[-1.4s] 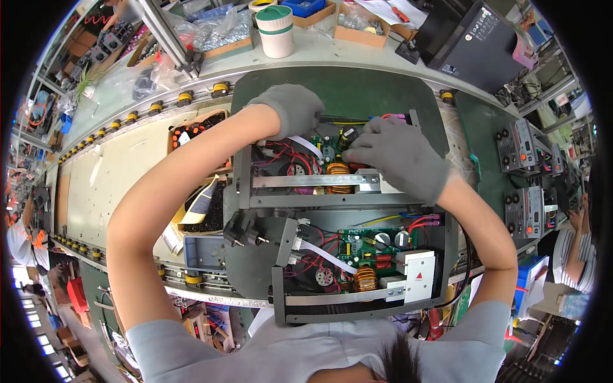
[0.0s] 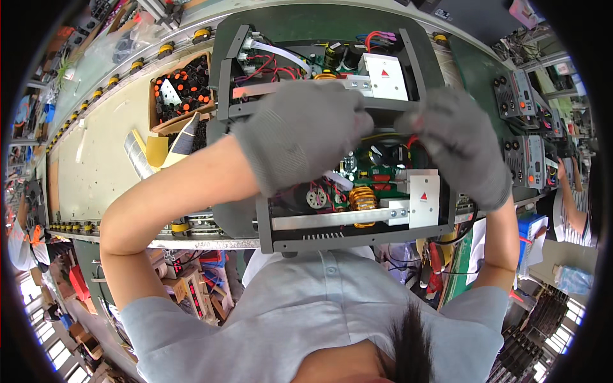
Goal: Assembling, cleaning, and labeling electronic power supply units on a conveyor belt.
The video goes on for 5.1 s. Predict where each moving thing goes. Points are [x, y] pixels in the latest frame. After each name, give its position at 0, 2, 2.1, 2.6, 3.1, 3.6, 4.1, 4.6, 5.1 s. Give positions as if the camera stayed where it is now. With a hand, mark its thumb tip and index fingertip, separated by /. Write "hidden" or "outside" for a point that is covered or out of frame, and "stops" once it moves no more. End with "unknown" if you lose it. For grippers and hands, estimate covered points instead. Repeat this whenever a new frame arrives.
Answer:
blue hot glue gun: hidden [541, 301] [541, 290] [443, 191] [431, 180] [435, 176] [421, 36] [362, 40] [355, 46]
left hand: [341, 132]/[352, 122] [298, 160]/[312, 139] [318, 165]/[331, 146] [311, 166]/[328, 148] [318, 168]/[332, 153] [323, 171]/[335, 153] [325, 175]/[339, 155] [330, 182]/[342, 160] [330, 182]/[341, 159]
right hand: [424, 129]/[412, 122] [531, 307]/[536, 287] [517, 316]/[529, 281] [433, 235]/[449, 196] [425, 222]/[440, 179] [434, 221]/[448, 177] [430, 81]/[439, 66] [373, 69]/[391, 59] [360, 74]/[375, 42]

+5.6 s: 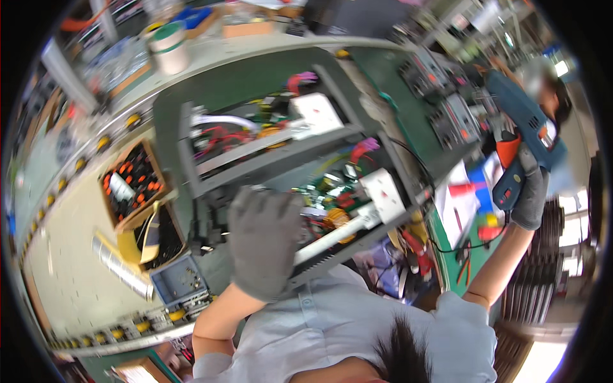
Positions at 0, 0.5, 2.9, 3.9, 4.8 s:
blue hot glue gun: [525, 129] [473, 213] hidden hidden hidden
red pneumatic screwdriver: hidden hidden hidden [395, 111] [487, 119]
left hand: [294, 221]/[297, 198] [296, 217]/[295, 197] [198, 270]/[198, 264] [190, 269]/[190, 264] [165, 274]/[170, 259]
right hand: [522, 151]/[525, 136] [473, 211]/[474, 216] unknown

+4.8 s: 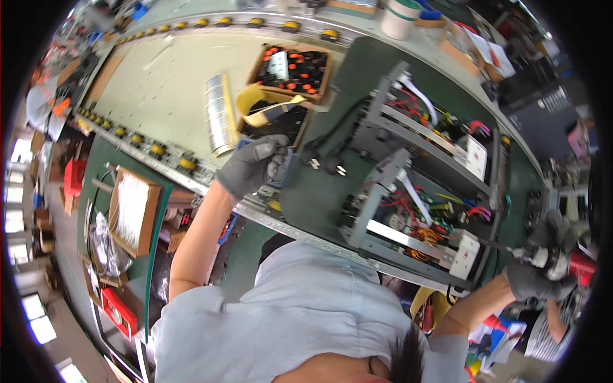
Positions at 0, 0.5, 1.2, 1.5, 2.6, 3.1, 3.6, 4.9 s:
red pneumatic screwdriver: [563, 263] [560, 275] [565, 252] [565, 251] [565, 176] [557, 167] [547, 149] [533, 126]
left hand: [273, 143]/[286, 140] [486, 193]/[481, 202] [488, 181]/[474, 201] [484, 182]/[472, 201] [447, 121]/[447, 119] [455, 114]/[446, 114] [458, 115]/[453, 115] [452, 124]/[454, 127]
right hand: [570, 278]/[574, 224] [572, 306]/[586, 265] [576, 276]/[587, 236] [576, 273]/[585, 233] [578, 185]/[578, 156] [571, 174]/[567, 146] [557, 151]/[552, 127] [522, 115]/[522, 101]

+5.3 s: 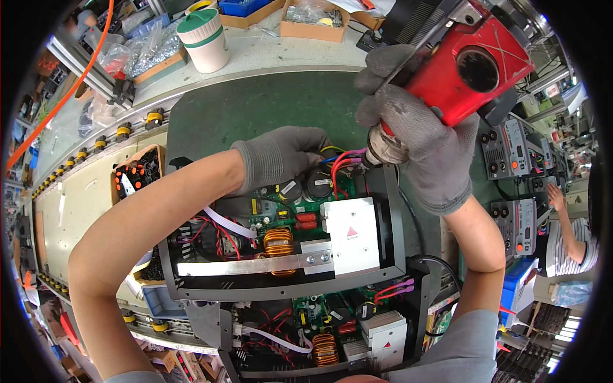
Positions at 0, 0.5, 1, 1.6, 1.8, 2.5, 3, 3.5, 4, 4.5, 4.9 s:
red pneumatic screwdriver: [441, 94] [446, 106] [439, 104] [547, 344] [520, 379] outside outside [520, 355] [528, 342] [521, 348] [508, 360]
left hand: [317, 163]/[333, 157] [320, 162]/[322, 158] [316, 160]/[319, 154] [326, 310]/[346, 268] [342, 345]/[354, 310] [330, 348]/[347, 337] [340, 346]/[353, 330] [298, 271]/[303, 261] [337, 278]/[330, 264] [363, 230]/[362, 222] [374, 233]/[377, 224]
right hand: [404, 94]/[394, 46] [371, 111]/[376, 70] [369, 107]/[376, 68] unknown

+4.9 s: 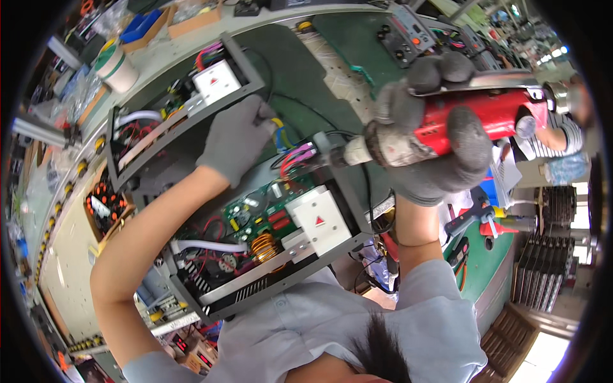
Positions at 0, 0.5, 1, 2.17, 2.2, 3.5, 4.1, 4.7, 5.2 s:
dark grey power supply unit: [263, 235] [263, 235] [263, 235] [263, 235] [263, 235] [263, 235] [263, 235] [263, 235] [244, 239]
red pneumatic screwdriver: [436, 126] [419, 153] [417, 143] [379, 104] [378, 102] [365, 97] [337, 107] [408, 105] [380, 158]
left hand: [269, 125]/[269, 117] [279, 150]/[274, 140] [278, 141]/[276, 125] [293, 146]/[282, 139] [293, 147]/[284, 139] [277, 162]/[286, 152] [270, 174]/[278, 163] [158, 277]/[146, 253] [220, 319]/[181, 269]
right hand: [464, 127]/[445, 61] [431, 167]/[429, 89] [422, 149]/[421, 82] [318, 132]/[329, 74] [320, 130]/[326, 75] [304, 124]/[310, 73] [285, 130]/[289, 85] [375, 134]/[382, 98] [369, 181]/[366, 151]

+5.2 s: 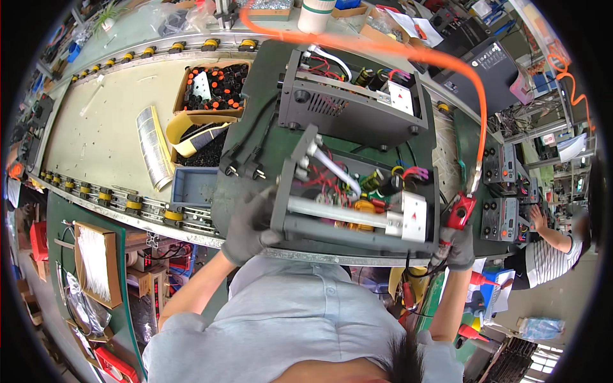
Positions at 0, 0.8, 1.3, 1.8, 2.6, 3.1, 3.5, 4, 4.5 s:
dark grey power supply unit: [354, 203] [350, 160] [360, 156] stops
dark grey power supply unit: [352, 99] [352, 99] [367, 94] [375, 74] [367, 68] stops
red pneumatic screwdriver: [459, 216] [466, 163] [470, 125] [465, 95] [524, 138] [515, 148] [524, 146] [503, 58] [507, 55]
left hand: [290, 248]/[274, 186] [272, 149]/[266, 170] [283, 121]/[293, 89] [309, 52]/[304, 62] [201, 149]/[200, 149] [222, 155]/[226, 147] [200, 128]/[207, 126] [243, 65]/[252, 63] [383, 35]/[389, 50]
right hand: [444, 226]/[452, 207] [460, 172]/[458, 155] [466, 132]/[463, 122] [460, 97]/[450, 95] [533, 123]/[520, 104] [528, 138]/[510, 107] [544, 141]/[528, 106] [542, 61]/[510, 14] [535, 58]/[523, 30]

